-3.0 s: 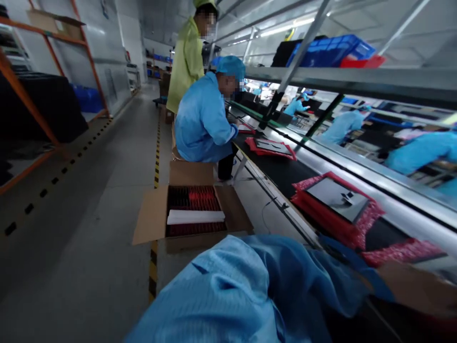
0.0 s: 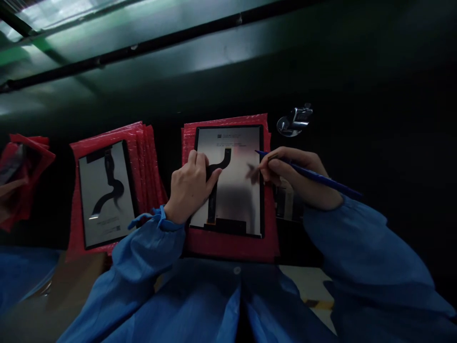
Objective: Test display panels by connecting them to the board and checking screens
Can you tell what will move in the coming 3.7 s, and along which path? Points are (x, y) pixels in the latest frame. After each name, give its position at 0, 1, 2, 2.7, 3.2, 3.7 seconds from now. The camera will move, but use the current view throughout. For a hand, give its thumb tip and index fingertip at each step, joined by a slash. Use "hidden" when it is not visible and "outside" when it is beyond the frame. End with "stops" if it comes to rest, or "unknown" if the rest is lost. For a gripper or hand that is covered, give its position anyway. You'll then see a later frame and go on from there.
blue pen: (308, 174) (295, 193) (287, 200) (284, 199) (283, 201) (280, 203)
orange ribbon cable of the test board: (263, 173) (248, 182) (246, 185) hidden hidden hidden
left hand: (217, 169)/(206, 166) (220, 255)/(232, 249) (232, 187)/(227, 200) (234, 184)/(237, 190) (235, 186)/(238, 190) (239, 190)/(242, 192)
right hand: (264, 159)/(259, 167) (248, 181)/(243, 186) (242, 186)/(239, 193) (239, 189)/(238, 194) (238, 188)/(238, 193) (243, 190)/(241, 196)

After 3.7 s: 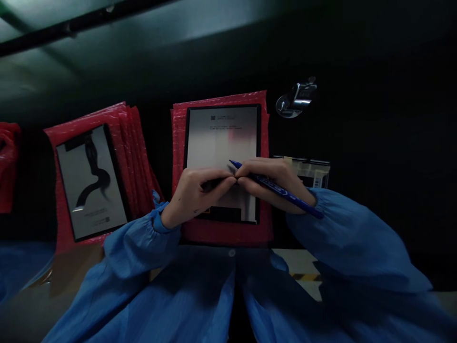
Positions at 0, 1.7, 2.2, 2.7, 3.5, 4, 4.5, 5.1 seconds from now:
tablet display panel with black flex cable: (223, 165) (201, 163) hidden hidden hidden (237, 166) (234, 180) (237, 185)
blue pen: (276, 189) (341, 183) (334, 180) (300, 173) (348, 143) (419, 280) (391, 177) (356, 49)
clear protective film: hidden hidden hidden hidden hidden (237, 186) (206, 156) (162, 112)
left hand: (234, 177)/(237, 179) (162, 153)/(159, 140) unknown
right hand: (238, 176)/(236, 183) (322, 166)/(314, 162) (319, 163)/(309, 161) (256, 154)/(254, 131) (319, 105)/(314, 128) (288, 232)/(297, 246) unknown

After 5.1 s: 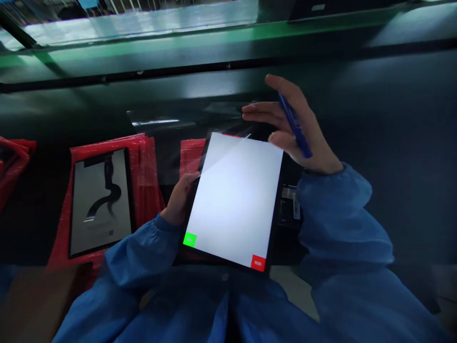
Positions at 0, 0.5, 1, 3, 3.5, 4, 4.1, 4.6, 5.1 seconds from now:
tablet display panel with black flex cable: (234, 202) (240, 199) (241, 197) hidden (240, 189) (236, 193) (237, 193) (234, 188) (226, 187)
blue pen: (294, 125) (278, 119) (269, 125) (316, 130) (179, 268) outside (304, 187) (319, 218) (317, 204)
clear protective film: (187, 143) (194, 143) (191, 147) (245, 187) (190, 207) hidden hidden hidden hidden
right hand: (255, 140)/(258, 80) (263, 105)/(251, 101) (256, 110)/(244, 114) (300, 89)/(267, 112) (172, 312)/(140, 278) (281, 191)/(282, 156) (249, 197)/(240, 166) (286, 199)/(279, 188) (300, 193)/(293, 189)

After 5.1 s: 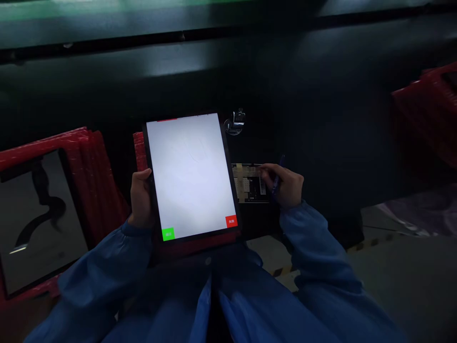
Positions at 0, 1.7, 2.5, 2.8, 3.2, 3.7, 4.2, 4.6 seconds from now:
tablet display panel with black flex cable: (192, 176) (195, 265) (189, 190) (183, 193) (182, 191) (182, 191) (182, 191) (158, 196)
blue pen: (277, 178) (271, 189) (270, 151) (240, 181) (227, 191) (244, 173) (237, 178) (236, 177)
red bubble-wrap sleeve: (140, 152) (140, 152) (140, 152) (140, 152) (140, 152) (140, 152) (140, 152) (178, 259)
orange ribbon cable of the test board: hidden hidden (230, 178) (211, 185) (202, 190) (212, 174) (205, 180) (194, 183)
left hand: (149, 165)/(159, 171) (106, 286)/(141, 260) (145, 186)/(171, 181) (171, 191)/(177, 165) (196, 195)/(195, 194) (137, 187)/(141, 191) (136, 194)/(139, 201) (117, 192)/(110, 179)
right hand: (262, 170)/(257, 168) (225, 192)/(212, 159) (233, 151)/(252, 145) (206, 184)/(225, 176) (198, 192)/(216, 188) (208, 176)/(229, 172) (205, 176)/(224, 174) (204, 177)/(224, 175)

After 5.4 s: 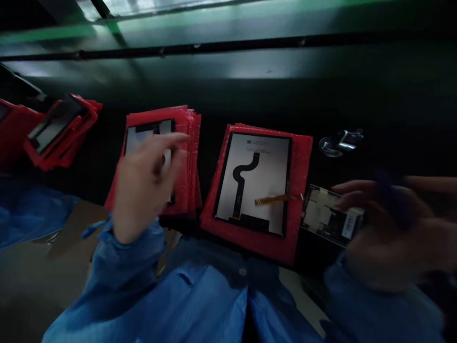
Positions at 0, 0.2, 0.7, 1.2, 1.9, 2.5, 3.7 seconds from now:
blue pen: (316, 230) (310, 237) (296, 230) (348, 211) (334, 201) (327, 190) (306, 206)
orange ribbon cable of the test board: (275, 199) (275, 199) (275, 199) (275, 199) (283, 192) (301, 164) (285, 182)
left hand: (179, 146)/(185, 136) (253, 171)/(256, 164) (248, 167)/(264, 160) (264, 169)/(262, 174) (261, 195)/(274, 173) (266, 162)/(262, 199) (270, 188)/(265, 192)

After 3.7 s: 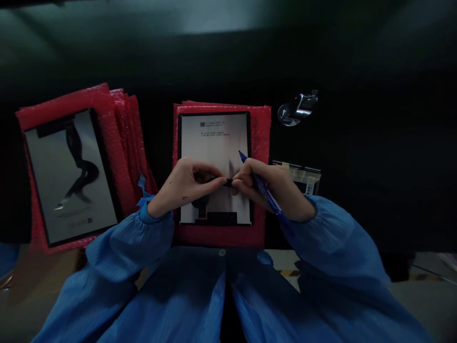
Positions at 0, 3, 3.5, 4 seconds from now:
tablet display panel with black flex cable: (215, 169) hidden (211, 146) hidden
blue pen: (266, 193) (325, 189) (308, 203) (277, 227)
right hand: (231, 183)/(249, 186) (310, 174)/(302, 170) (240, 212)/(217, 202) (243, 209)/(253, 193)

